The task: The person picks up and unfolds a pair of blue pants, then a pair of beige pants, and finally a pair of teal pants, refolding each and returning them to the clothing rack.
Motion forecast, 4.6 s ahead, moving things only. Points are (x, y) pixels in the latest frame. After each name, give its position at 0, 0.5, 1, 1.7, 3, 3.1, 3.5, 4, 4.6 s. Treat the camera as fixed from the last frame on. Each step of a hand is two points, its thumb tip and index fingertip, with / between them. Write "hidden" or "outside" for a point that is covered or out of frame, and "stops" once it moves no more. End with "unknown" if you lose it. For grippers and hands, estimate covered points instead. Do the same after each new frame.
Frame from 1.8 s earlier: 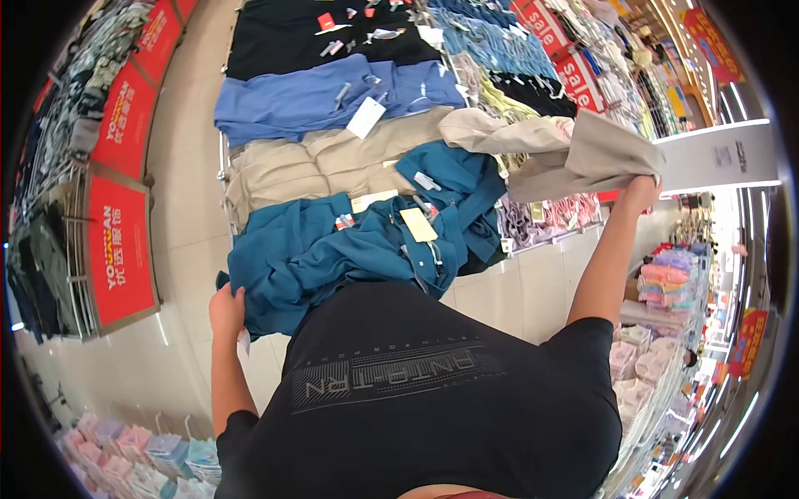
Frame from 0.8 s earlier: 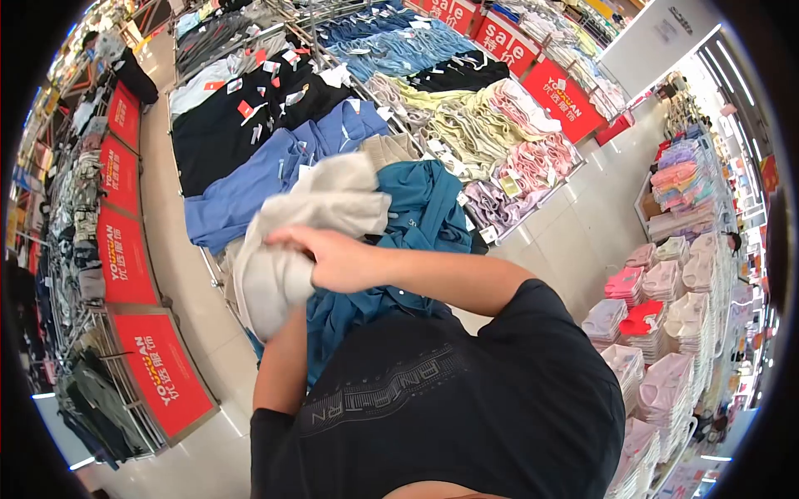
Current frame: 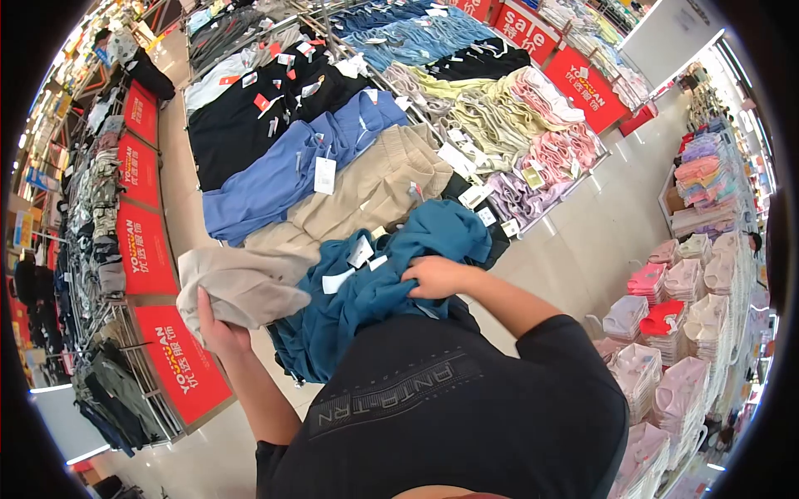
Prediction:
light beige pants: (243, 284) (285, 257) (267, 267) (379, 221) (326, 254) (337, 247) (356, 275) (349, 270) (286, 270)
teal garment: (431, 243) (416, 266) stops
left hand: (200, 290)/(206, 271) (229, 263)/(233, 243) (217, 274)/(227, 250) (283, 283)/(295, 280) (202, 288)/(196, 248) (218, 285)/(225, 248) (319, 372)/(334, 350) (318, 309)/(330, 311) (214, 300)/(231, 272)
right hand: (413, 298)/(407, 283) (394, 199)/(397, 177) (393, 202)/(395, 182) (475, 137)/(458, 140) (452, 177)/(417, 159) (446, 168)/(407, 154) (443, 325)/(424, 318) (398, 290)/(383, 281) (310, 339)/(289, 316)

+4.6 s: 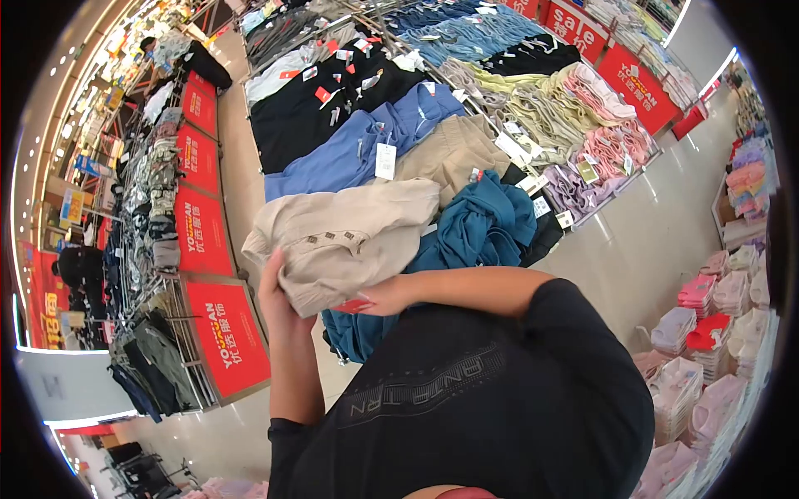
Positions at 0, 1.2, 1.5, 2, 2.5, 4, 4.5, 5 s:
light beige pants: (343, 237) (404, 236) (403, 233) (390, 216) (457, 154) (459, 219) (444, 214) (386, 275)
left hand: (270, 251)/(289, 230) (290, 312)/(300, 303) (301, 322)/(309, 313) (299, 269)/(311, 250) (392, 208)/(393, 213) (398, 263)/(402, 265) (376, 242)/(377, 237) (311, 324)/(326, 312)
right hand: (360, 310)/(341, 286) (503, 152)/(507, 151) (489, 166)/(496, 147) (347, 296)/(335, 235) (511, 118)/(504, 113) (527, 180)/(520, 181) (539, 158)/(533, 152) (476, 191)/(465, 184)

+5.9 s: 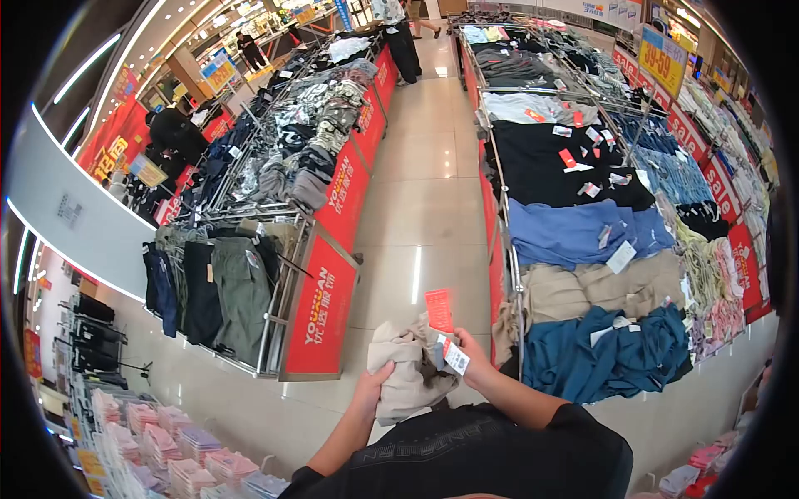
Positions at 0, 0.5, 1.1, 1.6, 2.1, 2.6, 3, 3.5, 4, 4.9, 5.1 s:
light beige pants: (406, 368) (398, 291) (431, 156) (476, 107) (545, 97) (501, 64) (502, 88) (512, 114) (516, 101) stops
left hand: (392, 362)/(398, 354) (385, 273)/(389, 273) (398, 146)/(403, 150) (432, 91)/(439, 99) (503, 62)/(511, 71) (503, 66)/(508, 72) (488, 81)/(495, 90) (494, 89)/(493, 93) (493, 98)/(501, 95) (484, 109)/(491, 109) (477, 113)/(487, 109)
right hand: (444, 340)/(442, 330) (433, 261)/(433, 255) (477, 132)/(479, 134) (526, 79)/(526, 76) (584, 71)/(587, 73) (475, 61)/(473, 59) (529, 68)/(530, 70) (544, 111)/(546, 113) (516, 99)/(528, 97) (482, 115)/(490, 118) (475, 119)/(483, 119)

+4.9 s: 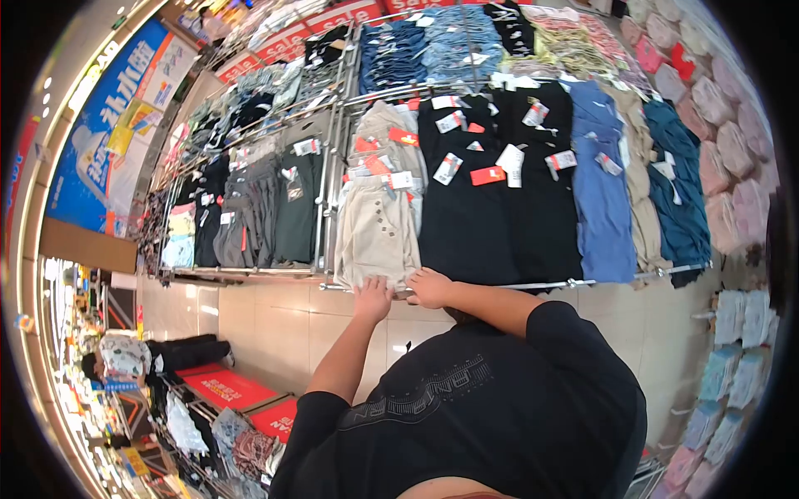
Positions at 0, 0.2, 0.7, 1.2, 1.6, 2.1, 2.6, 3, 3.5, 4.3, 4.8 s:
teal jacket: (687, 212) (687, 212) (687, 212) (687, 212) (687, 212) (687, 212) (691, 228) (691, 230) (688, 227) (686, 207) (690, 178)
left hand: (391, 292)/(382, 278) (406, 308)/(398, 288) (494, 366)/(483, 369) (642, 348)/(635, 348) (698, 311)/(694, 309) (697, 226)/(687, 232) (695, 213)/(688, 222) (700, 209)/(686, 213) (696, 214)/(683, 215) (696, 198)/(686, 204) (696, 173)/(686, 179)
right hand: (411, 299)/(409, 284) (447, 318)/(443, 302) (545, 350)/(545, 337) (660, 366)/(657, 359) (685, 370)/(681, 366) (722, 308)/(719, 306) (726, 260)/(720, 259) (737, 241)/(732, 240) (740, 225)/(735, 225) (709, 147)/(704, 147) (695, 135)/(682, 128)

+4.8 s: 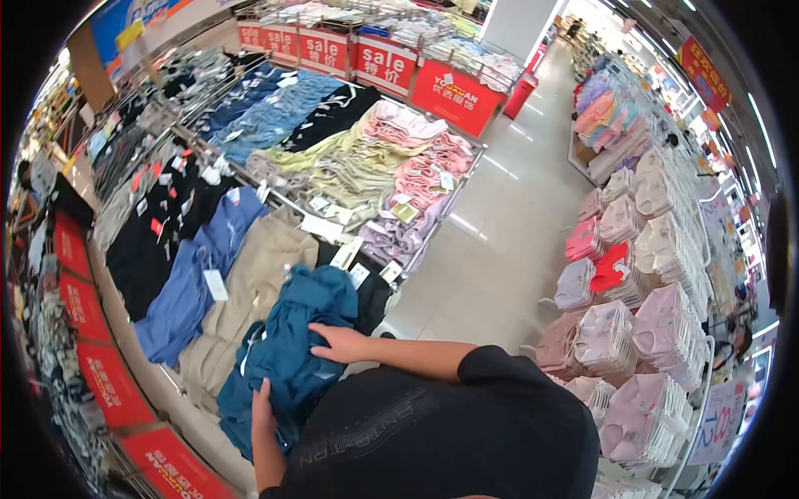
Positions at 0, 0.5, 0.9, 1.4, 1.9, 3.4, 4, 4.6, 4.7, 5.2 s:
teal jacket: (275, 380) (271, 375) (269, 383) (247, 399) (229, 371) (217, 260) (238, 300) stops
teal garment: (312, 312) (316, 308) (313, 312) (312, 313) (311, 315) (314, 326) (271, 339) (204, 240) (203, 255) (203, 255)
teal pants: hidden hidden hidden hidden hidden hidden (273, 371) (273, 371) (273, 371) (243, 347)
left hand: (266, 381)/(268, 374) (282, 375)/(272, 369) (263, 387)/(263, 376) (213, 407)/(211, 387) (241, 414)/(232, 377) (278, 406)/(271, 400) (208, 351)/(212, 342) (217, 352)/(205, 342) (265, 377)/(257, 367) (281, 394)/(264, 380)
right hand: (315, 352)/(311, 328) (320, 337)/(313, 321) (323, 341)/(320, 325) (322, 335)/(321, 319) (257, 341)/(251, 362) (193, 124)/(188, 118) (297, 331)/(287, 327) (248, 270)/(248, 251) (274, 314)/(273, 293) (294, 284)/(285, 279)

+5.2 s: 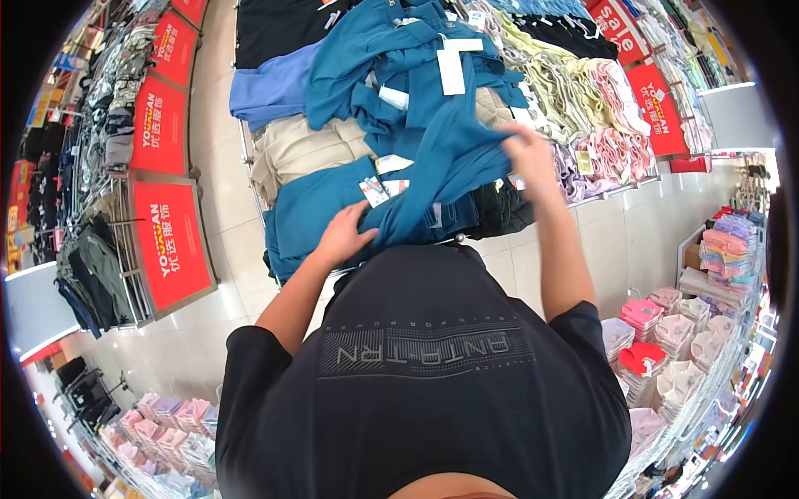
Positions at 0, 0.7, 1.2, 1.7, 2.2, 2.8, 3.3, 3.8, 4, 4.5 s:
teal jacket: (406, 119) (406, 119) (406, 119) (438, 98) (397, 60) (385, 72) stops
teal pants: (443, 168) (613, 56) (649, 29) (627, 92) (648, 113) (536, 160) (521, 183) (503, 179) (510, 166) (485, 167)
left hand: (375, 231)/(365, 203) (386, 226)/(375, 196) (381, 230)/(385, 217) (445, 132)/(419, 124) (359, 36)/(349, 35) (418, 172)/(434, 170) (422, 199)/(418, 184) (370, 169)/(375, 164) (336, 145)/(342, 133) (350, 160)/(359, 147)

